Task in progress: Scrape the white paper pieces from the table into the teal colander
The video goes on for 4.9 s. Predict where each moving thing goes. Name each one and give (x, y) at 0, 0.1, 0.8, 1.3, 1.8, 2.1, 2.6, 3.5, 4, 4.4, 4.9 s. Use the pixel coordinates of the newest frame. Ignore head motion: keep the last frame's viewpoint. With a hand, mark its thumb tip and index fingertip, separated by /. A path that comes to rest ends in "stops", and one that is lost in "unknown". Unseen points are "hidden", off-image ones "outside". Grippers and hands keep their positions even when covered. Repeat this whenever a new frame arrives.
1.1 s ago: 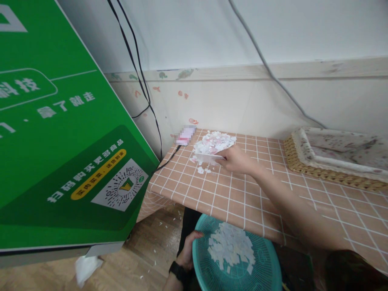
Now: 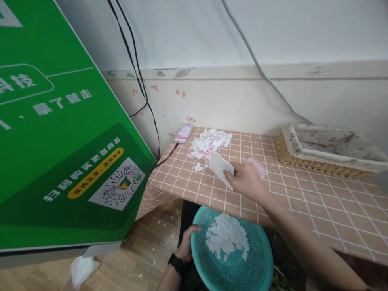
teal plastic colander: (231, 249) (231, 249) (196, 238) (188, 238) (185, 237) (186, 237) (196, 243) (222, 251) stops
white scraper card: (221, 169) (219, 170) (212, 170) (208, 165) (199, 169) (194, 191) (226, 162) (218, 165) (217, 160) (218, 159) (221, 168)
small clump of white paper pieces: (199, 167) (199, 167) (199, 167) (199, 167) (195, 173) (190, 192) hidden hidden hidden hidden hidden
left hand: (199, 226)/(206, 230) (199, 227)/(206, 231) (170, 219)/(173, 220) (161, 220)/(167, 216) (158, 215)/(162, 214) (159, 216)/(165, 214) (169, 217)/(174, 218) (193, 223)/(198, 226) stops
right hand: (228, 171)/(231, 177) (225, 170)/(228, 177) (217, 177)/(216, 180) (211, 173)/(210, 173) (208, 174)/(204, 172) (205, 197)/(198, 194) (235, 167)/(233, 166) (229, 165)/(232, 171) (226, 161)/(229, 167) (226, 161)/(229, 167) (228, 170)/(230, 176)

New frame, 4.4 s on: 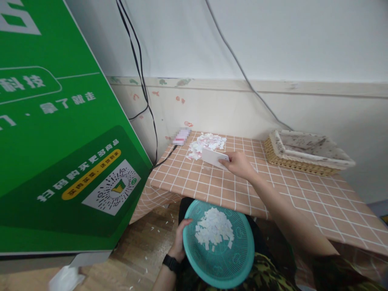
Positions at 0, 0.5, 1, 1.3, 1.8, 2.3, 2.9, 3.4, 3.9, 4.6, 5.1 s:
teal plastic colander: (219, 243) (218, 243) (218, 243) (219, 243) (218, 243) (230, 246) (232, 249) (236, 245) (234, 243) (228, 243) (228, 243)
white scraper card: (215, 158) (218, 165) (220, 171) (215, 171) (210, 166) (207, 167) (188, 190) (219, 156) (222, 156) (225, 156) (225, 159)
left hand: (191, 219)/(197, 222) (191, 218)/(196, 221) (191, 219)/(197, 222) (191, 219)/(196, 221) (191, 219)/(196, 222) (200, 221)/(209, 224) (203, 221)/(210, 223) (204, 221)/(212, 224) (203, 220)/(211, 223) (200, 219)/(207, 221) (200, 219)/(206, 221)
right hand: (222, 160)/(225, 165) (224, 167)/(226, 173) (226, 174)/(227, 180) (220, 176)/(220, 182) (215, 172)/(213, 173) (214, 173)/(212, 174) (200, 192)/(195, 191) (227, 159)/(225, 160) (229, 155)/(231, 159) (233, 157)/(235, 161) (232, 159)/(235, 162)

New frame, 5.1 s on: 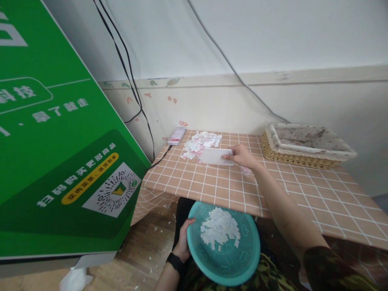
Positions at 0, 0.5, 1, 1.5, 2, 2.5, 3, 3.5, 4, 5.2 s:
teal plastic colander: (223, 242) (223, 242) (223, 243) (223, 241) (223, 242) (223, 242) (223, 242) (223, 242) (223, 243) (205, 248)
white scraper card: (216, 157) (215, 158) (210, 158) (206, 158) (205, 160) (209, 159) (205, 160) (204, 162) stops
left hand: (194, 219)/(201, 220) (195, 219)/(201, 221) (194, 218)/(200, 222) (194, 218)/(200, 221) (193, 218)/(201, 222) (194, 219)/(200, 222) (193, 218)/(201, 222) (193, 219)/(199, 224) (193, 219)/(197, 224) (175, 226)/(181, 229)
right hand: (223, 156)/(227, 159) (221, 158)/(225, 160) (217, 157)/(221, 162) (213, 158)/(219, 162) (211, 161)/(215, 165) (214, 161)/(219, 164) (212, 161)/(216, 165) (210, 162)/(214, 166) (214, 165)/(218, 170) (214, 163)/(218, 168)

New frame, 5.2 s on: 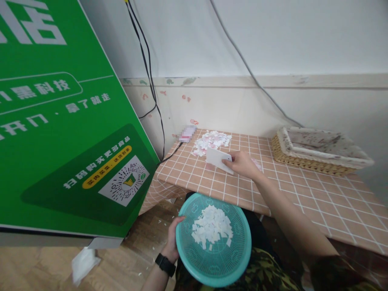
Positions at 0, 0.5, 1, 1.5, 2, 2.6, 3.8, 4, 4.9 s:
teal plastic colander: (213, 239) (208, 236) (202, 232) (201, 232) (196, 226) (195, 223) (226, 241) stops
white scraper card: (219, 160) (214, 157) (212, 162) (215, 164) (209, 164) (202, 177) (217, 165) (220, 165) (253, 160)
left hand: (185, 217)/(190, 220) (181, 215)/(186, 217) (176, 213)/(181, 215) (175, 212)/(179, 215) (172, 210)/(176, 211) (169, 207)/(173, 208) (197, 218)/(203, 221) stops
right hand: (226, 160)/(230, 166) (220, 157)/(223, 161) (220, 163)/(222, 168) (220, 163)/(223, 169) (215, 165)/(217, 171) (210, 181)/(210, 186) (225, 165)/(224, 167) (227, 170)/(224, 172) (259, 165)/(257, 163)

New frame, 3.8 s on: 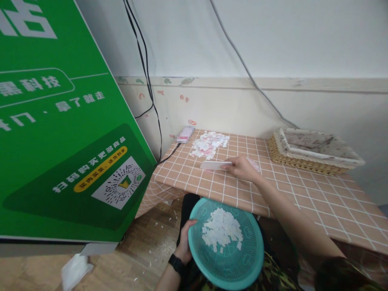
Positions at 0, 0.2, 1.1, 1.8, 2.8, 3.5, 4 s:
white scraper card: (216, 166) (219, 166) (252, 161) (253, 154) (220, 143) (234, 135) (227, 143)
right hand: (224, 166)/(223, 168) (227, 171)/(224, 173) (258, 166)/(255, 164) (261, 156)/(263, 160) (228, 142)/(230, 144) (240, 135)/(240, 137) (233, 143)/(235, 144)

